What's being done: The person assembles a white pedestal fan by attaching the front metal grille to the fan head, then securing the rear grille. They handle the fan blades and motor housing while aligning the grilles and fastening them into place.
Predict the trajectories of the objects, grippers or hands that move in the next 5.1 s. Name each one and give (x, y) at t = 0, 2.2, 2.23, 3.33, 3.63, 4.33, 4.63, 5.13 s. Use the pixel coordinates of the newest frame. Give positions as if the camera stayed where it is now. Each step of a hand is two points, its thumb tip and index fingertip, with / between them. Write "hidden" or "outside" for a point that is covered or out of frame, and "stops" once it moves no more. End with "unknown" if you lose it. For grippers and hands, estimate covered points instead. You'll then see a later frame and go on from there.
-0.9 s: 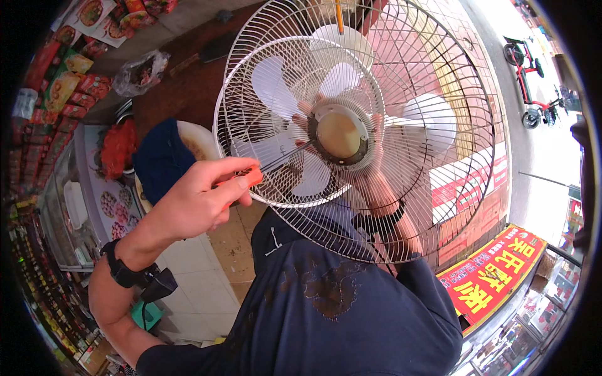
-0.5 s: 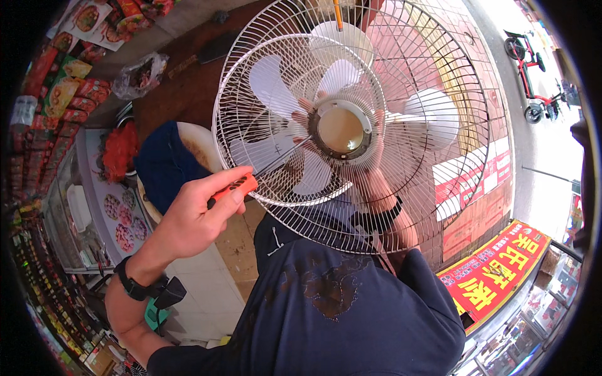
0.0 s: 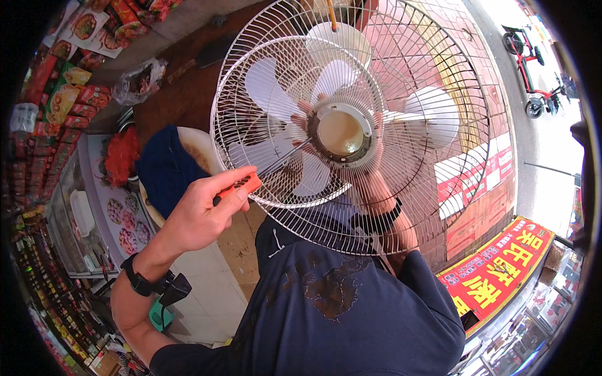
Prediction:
orange-handled screwdriver: (257, 178) (261, 178) (261, 178) (260, 173) (260, 175) (261, 177) (260, 176) (181, 170)
round wire front grille: hidden hidden hidden hidden (334, 134) (335, 135) (334, 134) (347, 121)
left hand: (246, 191)/(254, 173) (243, 204)/(253, 173) (243, 204)/(253, 173) (251, 191)/(254, 167) (251, 191)/(254, 168) (247, 195)/(253, 171) (245, 193)/(251, 167) (183, 184)/(175, 169)

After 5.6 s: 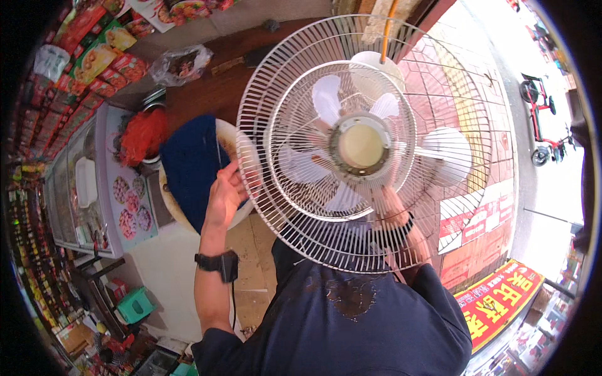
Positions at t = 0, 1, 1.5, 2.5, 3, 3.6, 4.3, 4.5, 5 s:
orange-handled screwdriver: (221, 162) (225, 173) stops
round wire front grille: (361, 146) (325, 142) (186, 147) (195, 157) stops
white pedestal fan with blades: (350, 147) (350, 147) (350, 147) (369, 144) (373, 142) (362, 144) (360, 138) (359, 137) (361, 131)
left hand: (232, 177)/(239, 160) (246, 216)/(235, 175) (197, 212)/(184, 200) (306, 178)/(304, 158) (314, 192)/(310, 165) (305, 187)/(299, 163) (277, 158)/(262, 145) (265, 136)/(257, 130) (262, 133)/(256, 126)
right hand: (392, 126)/(345, 117) (367, 133)/(337, 132) (390, 154)/(369, 141) (356, 164)/(364, 146) (374, 163)/(380, 145) (397, 162)/(397, 154) (400, 152)/(399, 146) (399, 152)/(398, 146) (398, 115)/(395, 114)

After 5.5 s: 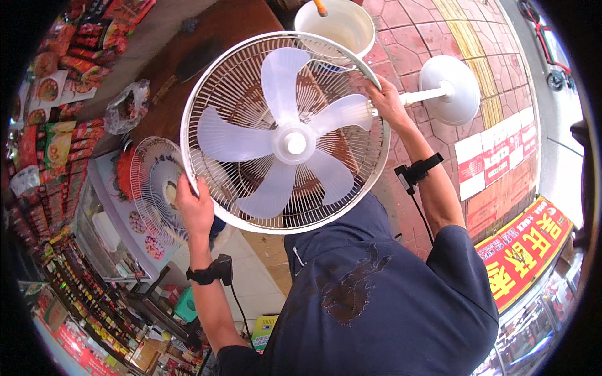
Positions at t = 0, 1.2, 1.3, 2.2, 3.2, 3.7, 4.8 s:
white pedestal fan with blades: (295, 143) (299, 146) (299, 147) (301, 151) (298, 150) (296, 151) (289, 155)
left hand: (201, 179)/(194, 173) (211, 192)/(197, 176) (210, 192)/(197, 176) (212, 191)/(200, 180) (218, 204)/(199, 181) (209, 203)/(196, 183) (195, 189)/(192, 175)
right hand: (365, 83)/(361, 80) (381, 83)/(370, 90) (389, 90)/(375, 95) (374, 148)/(373, 138) (376, 143)/(374, 134) stops

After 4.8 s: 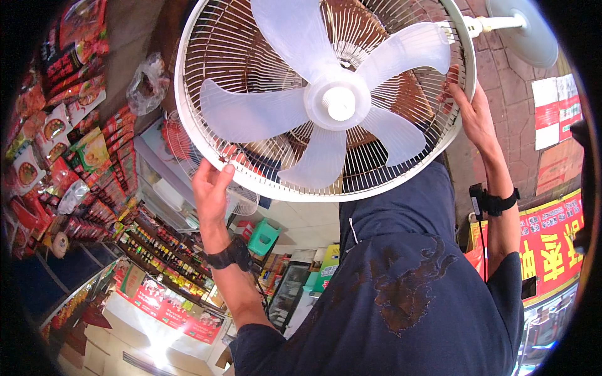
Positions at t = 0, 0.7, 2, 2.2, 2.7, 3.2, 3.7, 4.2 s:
white plastic rim ring: (325, 86) (324, 82) (325, 73) stops
white pedestal fan with blades: (339, 102) (335, 97) (326, 88) (325, 86) (319, 84) (321, 86) (322, 89) (327, 93)
left hand: (229, 164)/(223, 145) (236, 163)/(225, 143) (199, 117)/(201, 109) (194, 118)/(194, 108) (191, 120)/(191, 107) (194, 114)/(195, 104) (196, 117)/(200, 108) (198, 122)/(197, 112)
right hand: (453, 82)/(447, 70) (452, 78)/(446, 65) (452, 74)/(444, 59) (452, 73)/(445, 58) (452, 70)/(445, 55) (452, 70)/(445, 57) (451, 70)/(444, 58) (451, 73)/(445, 61)

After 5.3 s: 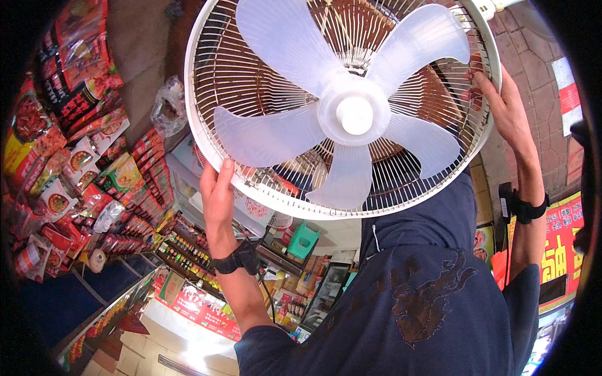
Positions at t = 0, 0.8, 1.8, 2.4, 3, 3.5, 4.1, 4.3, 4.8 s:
white plastic rim ring: (343, 92) (342, 96) (341, 90) (345, 92) (349, 92) (344, 91) (336, 80) (352, 81) (363, 84)
white pedestal fan with blades: (355, 114) (354, 115) (341, 99) (329, 79) (331, 79) (333, 77) (292, 74) stops
left hand: (228, 160)/(228, 145) (231, 167)/(234, 154) (203, 156)/(227, 146) (191, 153)/(218, 148) (193, 146)/(216, 139) (184, 152)/(206, 139) (188, 156)/(200, 135) (214, 144)/(233, 138) (224, 158)/(229, 132)
right hand: (478, 73)/(470, 58) (476, 78)/(469, 56) (468, 119)/(463, 106) (473, 111)/(469, 97) (474, 112)/(471, 97) (472, 110)/(469, 95) (472, 94)/(461, 76) (492, 89)/(476, 77) (510, 73)/(501, 62)

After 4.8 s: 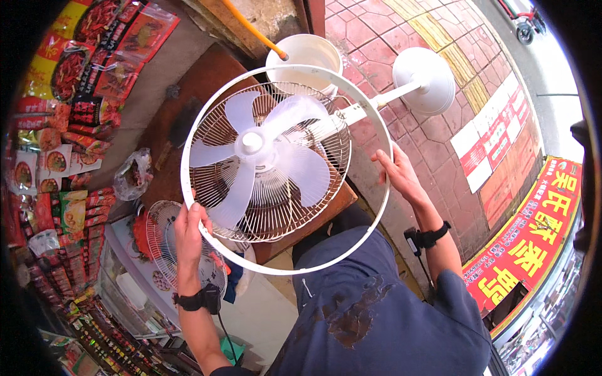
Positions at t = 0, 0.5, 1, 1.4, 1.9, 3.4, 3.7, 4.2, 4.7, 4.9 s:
white plastic rim ring: (287, 169) (271, 163) (198, 200) (121, 261) (116, 276) (119, 224) (132, 196) (152, 260) (143, 293) (149, 298)
left hand: (194, 204)/(198, 192) (175, 211)/(178, 192) (129, 327)/(101, 261) outside outside (85, 351)/(79, 311) (88, 305)/(79, 274) (100, 364)/(76, 326) (101, 358)/(74, 324) (101, 337)/(80, 311)
right hand: (379, 151)/(376, 148) (379, 133)/(374, 134) (346, 125)/(336, 123) (284, 127)/(277, 133) (266, 139)/(254, 144) (302, 87)/(284, 71) (332, 91)/(312, 49) (339, 86)/(321, 36) (387, 77)/(368, 20) (412, 73)/(385, 18)

